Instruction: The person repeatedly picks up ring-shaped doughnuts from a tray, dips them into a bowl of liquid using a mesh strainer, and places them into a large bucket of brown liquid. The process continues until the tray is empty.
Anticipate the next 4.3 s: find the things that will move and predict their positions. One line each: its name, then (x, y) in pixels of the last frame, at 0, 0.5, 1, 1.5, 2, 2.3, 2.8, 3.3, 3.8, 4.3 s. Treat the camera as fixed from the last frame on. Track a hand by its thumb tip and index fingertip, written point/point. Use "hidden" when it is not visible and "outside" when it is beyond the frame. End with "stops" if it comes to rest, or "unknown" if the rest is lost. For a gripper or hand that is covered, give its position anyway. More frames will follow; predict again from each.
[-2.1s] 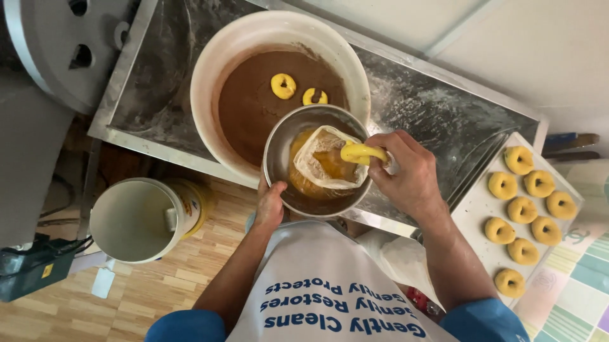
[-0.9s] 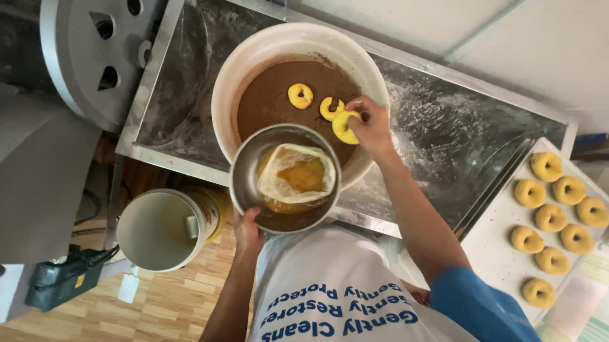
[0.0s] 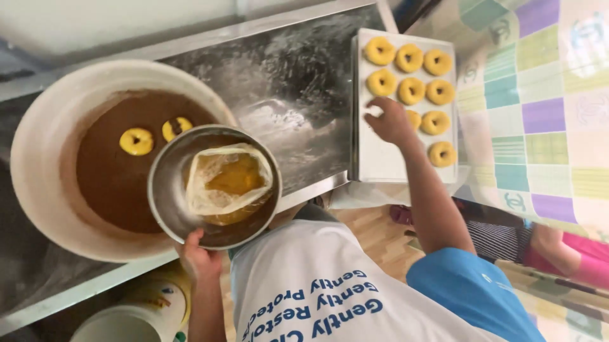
steel mixing bowl: (215, 187) (310, 162) (336, 147) (332, 152) (306, 163) (286, 171) (232, 196) (183, 212) (171, 213) (170, 211)
translucent plastic bag: (228, 181) (320, 157) (343, 143) (333, 147) (308, 158) (288, 166) (236, 192) (189, 207) (177, 205) (176, 203)
yellow ring doughnut: (397, 128) (406, 123) (391, 131) (341, 151) (322, 165) (298, 173) (227, 192) (140, 228) (83, 246) (62, 258)
left hand: (211, 224)/(202, 217) (295, 187)/(270, 184) (318, 176)/(301, 167) (314, 181)/(287, 166) (290, 196)/(260, 183) (271, 206)/(237, 194) (223, 234)/(190, 223) (179, 254)/(142, 247) (169, 257)/(130, 252) (166, 255)/(132, 249)
right hand: (366, 116)/(367, 106) (404, 123)/(414, 116) (382, 136)/(379, 119) (340, 151)/(336, 141) (322, 169)/(314, 152) (302, 174)/(298, 163) (245, 190)/(242, 177) (174, 206)/(173, 204) (133, 210)/(125, 211) (109, 222)/(107, 220)

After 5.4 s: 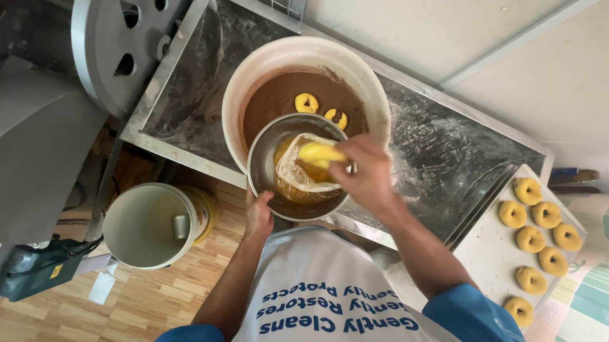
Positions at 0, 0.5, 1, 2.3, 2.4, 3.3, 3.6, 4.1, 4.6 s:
steel mixing bowl: (301, 167) (293, 168) (253, 179) (429, 234) (437, 238) (485, 252) (478, 247) (468, 248) (463, 247)
translucent plastic bag: (307, 165) (299, 166) (265, 175) (440, 239) (448, 242) (491, 253) (483, 249) (473, 248) (466, 247)
yellow ring doughnut: (321, 154) (305, 161) (319, 129) (302, 133) stops
yellow ring doughnut: (519, 312) (519, 312) (519, 312) (512, 309) (514, 308) (494, 258) (481, 252) (495, 263) (503, 269)
left hand: (275, 194)/(255, 168) (269, 194)/(250, 174) (231, 208)/(214, 196) (404, 244)/(391, 228) (413, 246)/(398, 224) (459, 263)/(441, 229) (450, 258)/(431, 225) (439, 259)/(423, 227) (433, 259)/(417, 230)
right hand: (332, 159)/(334, 154) (313, 164)/(313, 155) (319, 130)/(322, 124) (506, 305)/(519, 303) (508, 307)/(521, 304) (493, 261)/(496, 250) (480, 260)/(480, 252) (495, 269)/(504, 262) (508, 274)/(510, 256)

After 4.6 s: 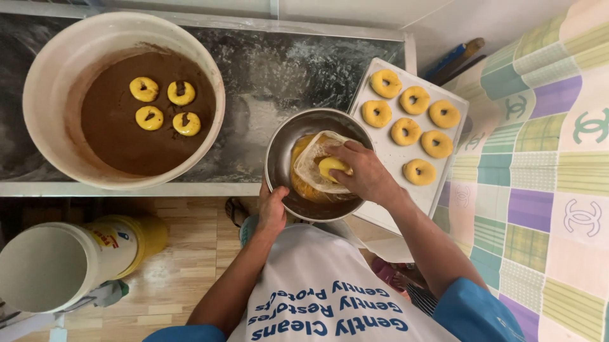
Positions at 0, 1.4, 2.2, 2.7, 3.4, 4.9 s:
steel mixing bowl: (321, 164) (189, 144) (98, 174) (83, 162) (254, 155) (359, 173)
translucent plastic bag: (324, 163) (174, 141) (87, 166) (77, 155) (265, 151) (365, 174)
yellow ring doughnut: (333, 168) (155, 128) (134, 103) (176, 150) stops
yellow ring doughnut: (419, 172) (419, 172) (419, 172) (419, 172) (417, 173) (390, 172)
left hand: (290, 188)/(272, 166) (147, 175)/(127, 153) (63, 210)/(41, 201) (47, 197)/(28, 187) (222, 173)/(208, 164) (326, 163)/(323, 157)
right hand: (336, 172)/(329, 153) (140, 130)/(106, 111) (114, 107)/(95, 89) (203, 115)/(193, 102) (419, 170)/(432, 166) (389, 176)/(401, 168)

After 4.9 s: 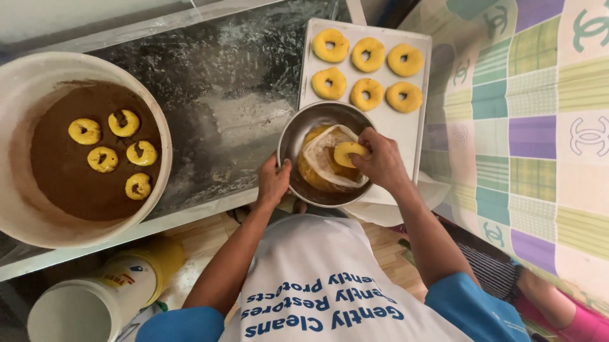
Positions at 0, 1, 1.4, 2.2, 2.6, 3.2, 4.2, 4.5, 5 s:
translucent plastic bag: (331, 158) (336, 153) (344, 163) stops
yellow ring doughnut: (350, 154) (346, 163) (346, 164) (360, 154) (365, 153) (366, 159) (365, 156) (372, 155) (382, 151)
yellow ring doughnut: (329, 84) (329, 84) (333, 83) (343, 113) (348, 165) (348, 168) (345, 165) (348, 161) (361, 160)
left hand: (288, 157)/(285, 150) (335, 184)/(330, 171) (329, 94)/(322, 89) (345, 119)/(340, 108) (346, 167)/(348, 160) (348, 167)/(341, 158) (344, 167)/(340, 158) (349, 165)/(343, 158) (362, 169)/(356, 159)
right hand: (352, 157)/(362, 145) (350, 161)/(355, 153) (346, 165)/(352, 154) (360, 164)/(370, 150) (363, 160)/(371, 148) (363, 163)/(373, 154) (361, 162)/(373, 153) (367, 162)/(378, 151) (380, 158)/(391, 149)

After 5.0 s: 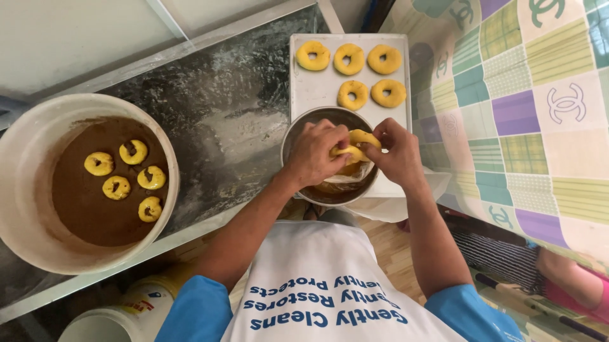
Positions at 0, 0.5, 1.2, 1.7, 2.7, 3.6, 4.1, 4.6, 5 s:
yellow ring doughnut: (364, 140) (358, 151) (357, 148) (363, 140) (353, 145) (339, 141) (110, 186) (82, 181) (76, 170)
yellow ring doughnut: (349, 153) (348, 161) (348, 157) (352, 151) (344, 155) (339, 153) (148, 196) (130, 206) (79, 191)
left hand: (349, 159)/(341, 150) (357, 153)/(350, 145) (322, 153)/(329, 128) (325, 146)/(336, 132) (315, 148)/(327, 134) (308, 140)/(334, 146) (98, 200)/(104, 192) (90, 212)/(86, 206) (40, 197)/(29, 189)
right hand: (366, 148)/(375, 139) (366, 157)/(366, 133) (350, 163)/(343, 133) (356, 158)/(350, 127) (345, 161)/(337, 134) (326, 156)/(317, 129) (87, 203)/(66, 186) (56, 195)/(38, 192) (53, 138)/(47, 129)

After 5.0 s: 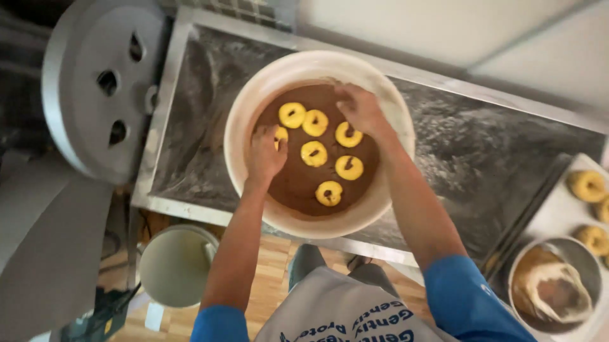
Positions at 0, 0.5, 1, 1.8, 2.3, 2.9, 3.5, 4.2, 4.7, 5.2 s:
yellow ring doughnut: (606, 211) (606, 211) (606, 214) outside (544, 290) (543, 294) (542, 298) hidden hidden hidden
yellow ring doughnut: (587, 185) (587, 185) (587, 185) (573, 187) outside (587, 310) (560, 294) (535, 285) stops
left hand: (283, 141)/(277, 127) (467, 194)/(478, 184) (595, 201)/(592, 192) (578, 184)/(568, 170) outside (595, 311)/(601, 304) (564, 296)/(569, 290) (559, 282)/(555, 279) (552, 282)/(550, 278) (553, 285)/(552, 278)
right hand: (338, 104)/(338, 92) (601, 228)/outside (607, 215)/outside outside (554, 296)/(554, 277) (541, 291)/(543, 288) (559, 299)/(555, 294) (547, 289)/(544, 281) (547, 291)/(546, 287) (541, 289)/(540, 285)

